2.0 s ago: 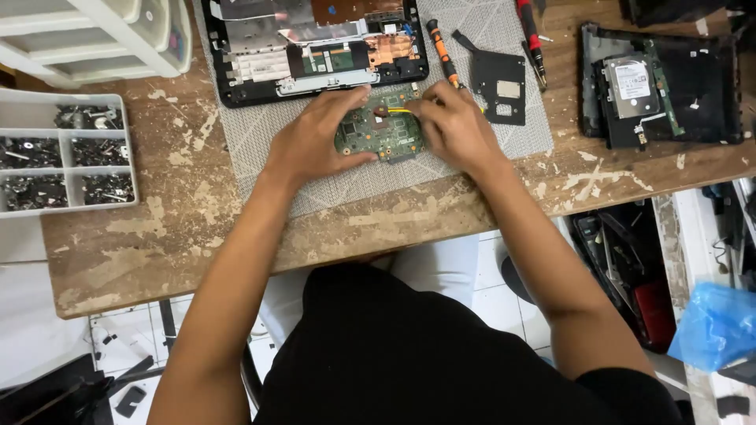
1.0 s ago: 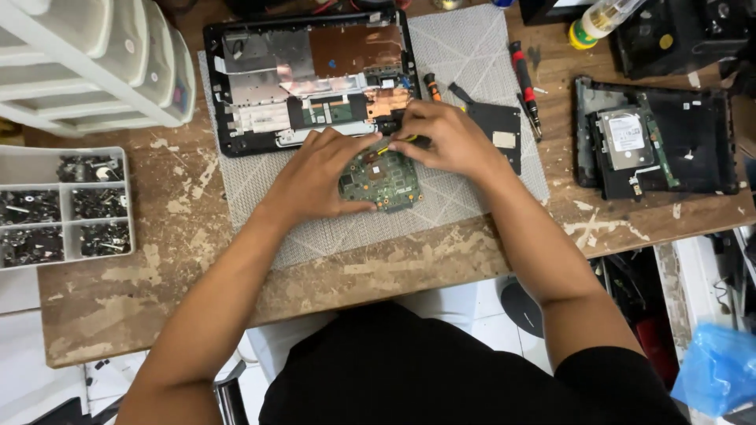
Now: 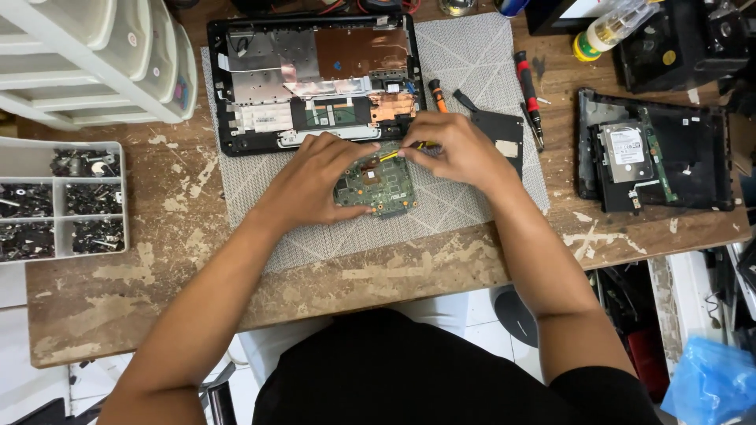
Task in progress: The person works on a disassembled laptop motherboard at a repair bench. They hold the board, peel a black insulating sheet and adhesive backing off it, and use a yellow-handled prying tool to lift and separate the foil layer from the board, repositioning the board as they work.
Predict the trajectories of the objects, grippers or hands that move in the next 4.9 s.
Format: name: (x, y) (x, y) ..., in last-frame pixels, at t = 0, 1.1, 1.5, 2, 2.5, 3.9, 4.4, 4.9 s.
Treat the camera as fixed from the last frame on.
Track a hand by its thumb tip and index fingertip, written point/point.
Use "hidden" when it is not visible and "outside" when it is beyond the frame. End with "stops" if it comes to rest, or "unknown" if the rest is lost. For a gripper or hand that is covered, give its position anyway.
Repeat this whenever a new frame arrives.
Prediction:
green laptop motherboard: (372, 184) (372, 182) (365, 161) (345, 153) (352, 142) (350, 140) (346, 135) (316, 120)
yellow-handled brush tool: (399, 151) (396, 157) (398, 145) (398, 142) (403, 123) (382, 140) (377, 142) (435, 95)
left hand: (368, 215)/(381, 145) (365, 217)/(379, 145) (363, 193)/(365, 132) (346, 160)/(326, 113) (333, 140)/(325, 128) (321, 142)/(331, 133) (316, 135)/(326, 127) (283, 116)/(297, 111)
right hand: (404, 151)/(402, 151) (400, 160)/(398, 157) (397, 150)/(395, 146) (397, 147)/(391, 140) (406, 125)/(398, 118) (393, 147)/(390, 149) (388, 149)/(386, 153) (444, 98)/(436, 86)

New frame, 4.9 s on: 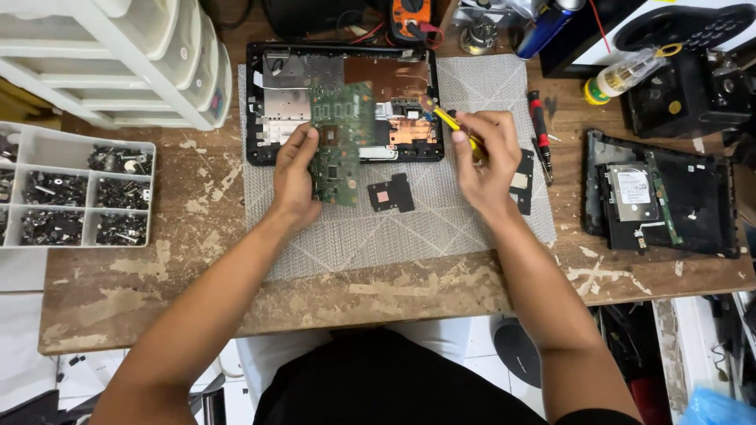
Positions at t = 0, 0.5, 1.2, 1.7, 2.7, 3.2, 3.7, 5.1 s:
green laptop motherboard: (339, 138) (307, 147) (334, 166) (342, 171) (349, 165) (349, 169) (351, 171) (358, 171)
yellow-handled brush tool: (454, 124) (408, 158) (394, 173) (389, 168) (411, 155) (403, 161) (388, 172) (389, 167)
left hand: (308, 132)/(322, 129) (311, 142)/(369, 156) (336, 153)/(377, 164) (311, 143)/(380, 164) (351, 176)/(318, 165) (342, 164)/(318, 168) (333, 152)/(323, 174) (332, 150)/(327, 168)
right hand: (462, 127)/(455, 115) (415, 160)/(411, 151) (403, 175)/(400, 169) (402, 172)/(397, 174) (413, 155)/(410, 150) (409, 161)/(405, 155) (401, 176)/(401, 180) (399, 171)/(401, 179)

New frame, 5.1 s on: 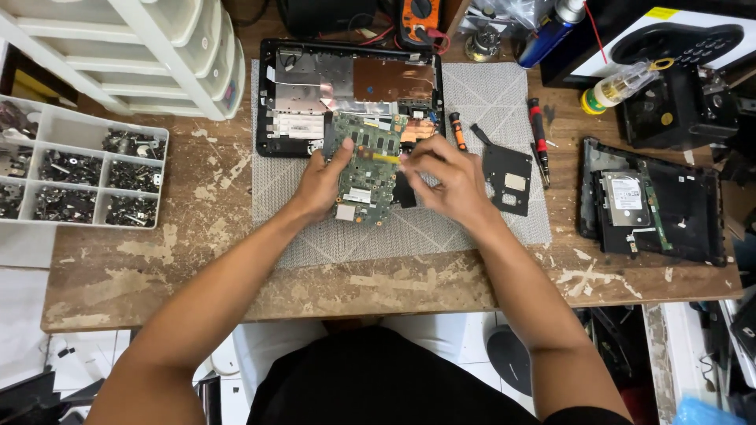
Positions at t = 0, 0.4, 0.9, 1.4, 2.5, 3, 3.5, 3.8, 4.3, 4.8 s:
green laptop motherboard: (364, 165) (358, 163) (361, 167) (356, 162) (337, 165) (341, 167) (339, 150) stops
yellow-handled brush tool: (395, 159) (400, 167) (392, 174) (394, 175) (436, 165) stops
small black plate with pink pad: (404, 191) (404, 191) (404, 191) (404, 191) (404, 191) (396, 192) (403, 177) (402, 172) (399, 167) (396, 164)
left hand: (340, 143)/(333, 162) (339, 139)/(335, 156) (346, 141)/(337, 153) (337, 138)/(332, 153) (321, 139)/(311, 124) (335, 144)/(323, 123) (381, 186)/(388, 155) (382, 185)/(387, 155) (376, 178)/(379, 143) (379, 183)/(384, 148)
right hand: (404, 165)/(406, 173) (405, 167)/(409, 174) (397, 174)/(401, 180) (398, 172)/(400, 176) (399, 207)/(394, 175) (397, 208)/(393, 180) (398, 192)/(399, 160) (397, 182)/(403, 157) (400, 178)/(403, 151) (395, 183)/(384, 169)

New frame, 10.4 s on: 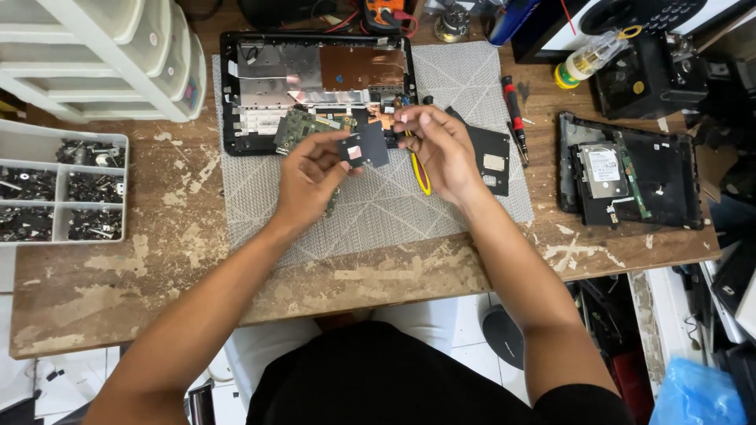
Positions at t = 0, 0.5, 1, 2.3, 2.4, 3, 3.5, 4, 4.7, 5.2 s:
left hand: (348, 169)/(349, 136) (335, 158)/(334, 130) (332, 155)/(330, 129) (353, 170)/(354, 138) (354, 171)/(355, 139) (358, 175)/(360, 146) stops
right hand: (424, 116)/(401, 117) (390, 153)/(386, 162) (383, 183)/(382, 179) (371, 168)/(363, 155) (371, 168)/(364, 157) (372, 163)/(367, 159) (372, 165)/(368, 160) (374, 163)/(368, 154) (372, 161)/(367, 157) (370, 163)/(368, 160)

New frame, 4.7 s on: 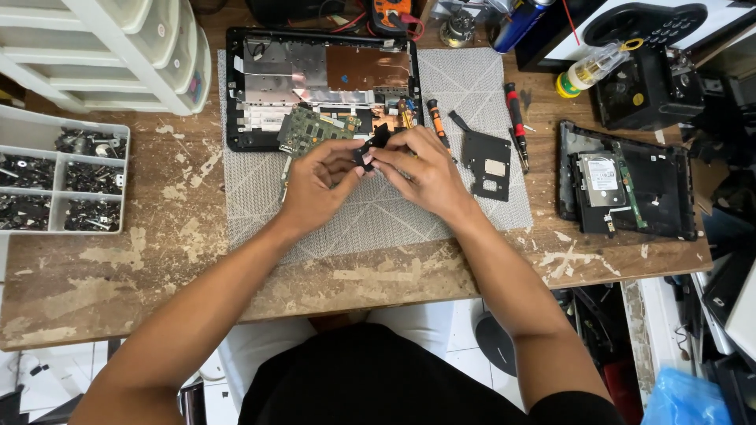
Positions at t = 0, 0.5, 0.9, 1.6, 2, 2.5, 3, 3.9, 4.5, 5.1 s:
left hand: (360, 171)/(361, 143) (362, 174)/(365, 145) (361, 173)/(365, 145) (349, 164)/(348, 133) (351, 163)/(349, 132) (351, 165)/(350, 134) (346, 162)/(345, 134) (356, 170)/(356, 139) (360, 172)/(362, 143) (361, 173)/(363, 144)
right hand: (377, 162)/(372, 157) (374, 164)/(372, 161) (377, 165)/(375, 162) (390, 174)/(386, 171) (399, 180)/(391, 179) (404, 180)/(393, 180) (402, 179)/(392, 176) (373, 168)/(364, 159) stops

